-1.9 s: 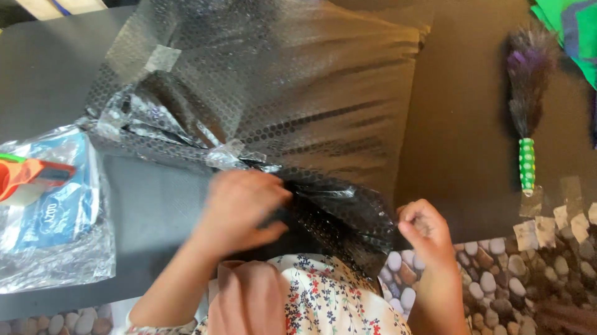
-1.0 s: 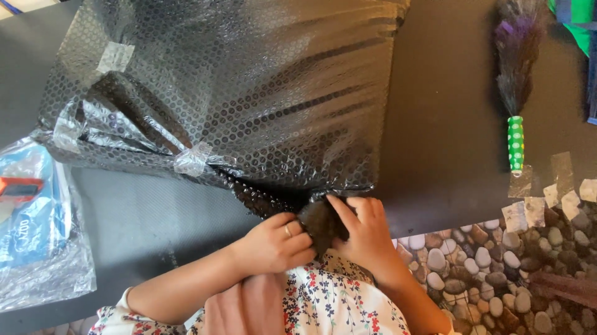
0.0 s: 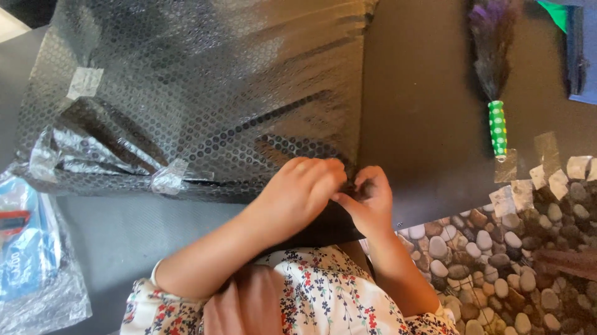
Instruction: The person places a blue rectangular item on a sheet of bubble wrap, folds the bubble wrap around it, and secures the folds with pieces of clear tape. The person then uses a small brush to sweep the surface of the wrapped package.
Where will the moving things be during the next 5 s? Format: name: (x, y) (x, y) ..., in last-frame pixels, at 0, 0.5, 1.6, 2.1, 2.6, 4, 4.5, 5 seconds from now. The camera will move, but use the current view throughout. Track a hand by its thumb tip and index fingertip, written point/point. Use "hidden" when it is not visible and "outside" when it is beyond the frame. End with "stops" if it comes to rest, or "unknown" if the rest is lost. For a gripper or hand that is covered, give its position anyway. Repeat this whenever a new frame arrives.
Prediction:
black bubble wrap package: (196, 98) (227, 90) (195, 102) (194, 102) (192, 101) (169, 136) (249, 126) (191, 124)
blue fabric bag with handles: hidden hidden hidden hidden outside (248, 21) (378, 129) (290, 223)
clear tape piece: (502, 200) (502, 200) (301, 186) (293, 186) (275, 202) outside stops
left hand: (340, 187)/(342, 182) (348, 219)/(349, 186) (354, 205)/(355, 183) (352, 215)/(358, 190) (259, 245)/(259, 237) (167, 262)/(122, 232) (98, 229)/(70, 182) (166, 260)/(68, 245)
right hand: (332, 195)/(357, 186) (452, 181)/(467, 176) (306, 178)/(315, 173) (307, 192)/(300, 172) (304, 200)/(296, 170) (332, 130)/(332, 123) (322, 259)/(351, 247) (218, 223)/(199, 204)

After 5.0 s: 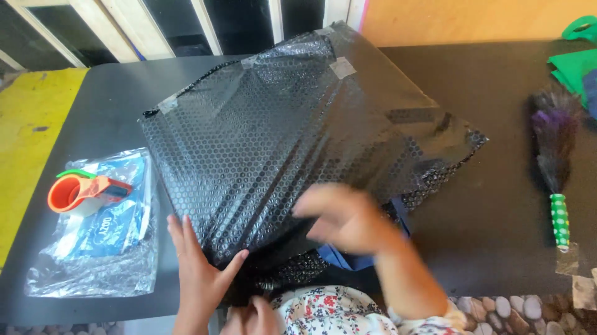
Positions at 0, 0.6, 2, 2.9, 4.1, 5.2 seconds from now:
black bubble wrap package: (298, 149) (293, 146) (300, 158) (300, 158) (296, 155) (289, 157)
blue fabric bag with handles: (359, 251) (329, 252) (358, 197) hidden hidden hidden
clear tape piece: (342, 67) (342, 67) (342, 67) (342, 67) (342, 67) (376, 89)
left hand: (244, 255)/(184, 217) (210, 217)/(167, 168) (311, 223)/(305, 232) (314, 239)/(312, 238) (333, 256)/(344, 226) (353, 236)/(363, 224)
right hand: (310, 231)/(299, 210) (434, 166)/(448, 160) (366, 158)/(376, 156) (382, 222)/(379, 216) (387, 240)/(365, 231) (373, 107)/(375, 109)

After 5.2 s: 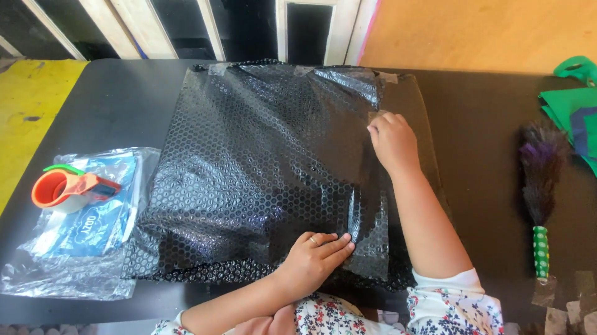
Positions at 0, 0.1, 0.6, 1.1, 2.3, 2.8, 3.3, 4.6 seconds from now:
black bubble wrap package: (285, 172) (286, 171) (284, 171) (301, 170) (297, 179) (298, 178) (289, 178) (272, 179)
clear tape piece: (376, 117) (377, 118) (403, 112) (384, 118) (390, 117) (388, 119) (388, 119) (432, 112)
left hand: (342, 257)/(353, 245) (343, 258)/(353, 245) (345, 262)/(354, 249) (339, 260)/(354, 245) (380, 163)/(379, 144) (384, 161)/(381, 147) (370, 147)/(373, 131) (369, 147)/(372, 135)
right hand: (371, 128)/(373, 131) (378, 122)/(377, 124) (417, 111)/(409, 113) (389, 119)/(389, 121) (397, 116)/(397, 117) (395, 117)/(395, 119) (391, 117)/(395, 119) (452, 110)/(434, 112)

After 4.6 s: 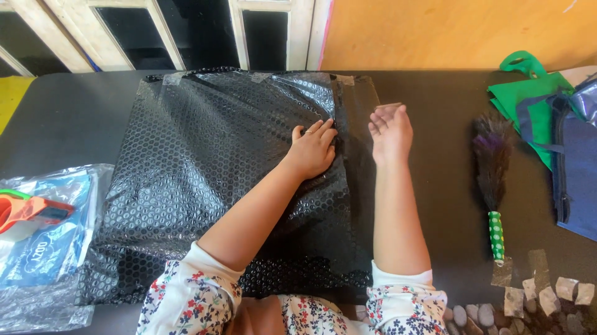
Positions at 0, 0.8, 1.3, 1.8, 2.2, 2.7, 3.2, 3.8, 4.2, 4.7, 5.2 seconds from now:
black bubble wrap package: (238, 186) (240, 188) (242, 188) (243, 188) (245, 188) (250, 186) (255, 173) (262, 176) (265, 178) stops
clear tape piece: (386, 110) (367, 136) (349, 117) (335, 131) (333, 133) (338, 131) stops
left hand: (331, 147)/(333, 136) (349, 177)/(342, 159) (364, 209)/(340, 165) unknown
right hand: (404, 107)/(389, 110) (379, 132)/(367, 141) (350, 131)/(353, 119) (335, 138)/(337, 133) (340, 140)/(331, 131) (330, 154)/(341, 127) (281, 245)/(272, 236) (271, 281)/(273, 234) (290, 269)/(290, 266) (289, 229)/(287, 224) (286, 242)/(299, 221)

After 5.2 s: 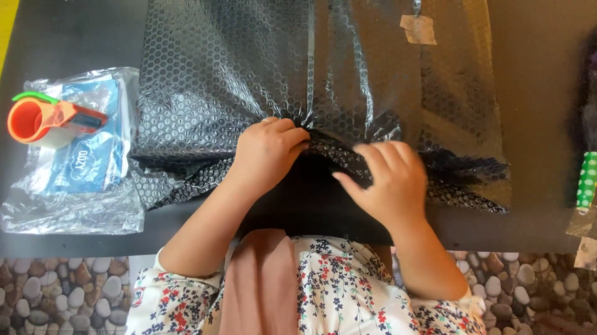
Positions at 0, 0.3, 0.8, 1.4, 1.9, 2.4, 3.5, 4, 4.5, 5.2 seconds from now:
black bubble wrap package: (322, 88) (319, 86) (322, 85) (321, 81) (317, 79) (318, 76) (319, 82) (318, 80) (319, 68) (361, 71)
clear tape piece: (587, 253) (587, 253) (587, 253) (587, 253) (587, 253) outside (322, 139) (318, 122) (390, 122) (390, 122)
left hand: (301, 143)/(302, 140) (302, 140)/(304, 136) (308, 134)/(306, 131) (315, 167)/(321, 147) (314, 164)/(303, 142) (315, 162)/(306, 145) (318, 176)/(317, 148) (318, 175)/(316, 148) (167, 145)/(130, 118) (210, 209)/(205, 187)
right hand: (339, 171)/(358, 148) (404, 176)/(404, 165) (323, 167)/(325, 142) (330, 169)/(328, 139) outside/(595, 277) outside (326, 157)/(326, 156) (318, 156)/(314, 128) (328, 147)/(330, 116) (275, 196)/(261, 197)

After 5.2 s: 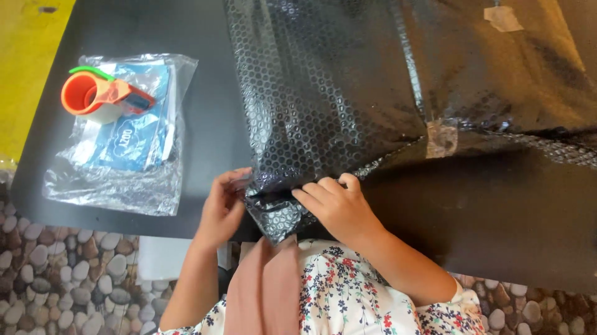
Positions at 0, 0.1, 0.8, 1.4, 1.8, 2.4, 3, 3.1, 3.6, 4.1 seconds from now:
black bubble wrap package: (410, 84) (406, 83) (407, 88) (413, 81) (417, 83) (391, 73) (371, 73) (374, 72) (396, 64) (388, 55)
clear tape piece: outside outside outside outside outside outside outside outside (268, 159) (265, 146)
left hand: (241, 198)/(241, 176) (250, 210)/(235, 194) (299, 210)/(313, 194) (295, 192)/(282, 178) (278, 168)/(277, 166) (259, 143)/(260, 147) (247, 145)/(248, 146) (249, 144)/(250, 147) (255, 151)/(255, 145) (257, 150)/(258, 147)
right hand: (311, 193)/(297, 193) (319, 196)/(297, 194) (320, 222)/(317, 228) (300, 174)/(294, 161) (364, 162)/(367, 151) outside outside outside (280, 164)/(284, 160) (275, 152)/(268, 142)

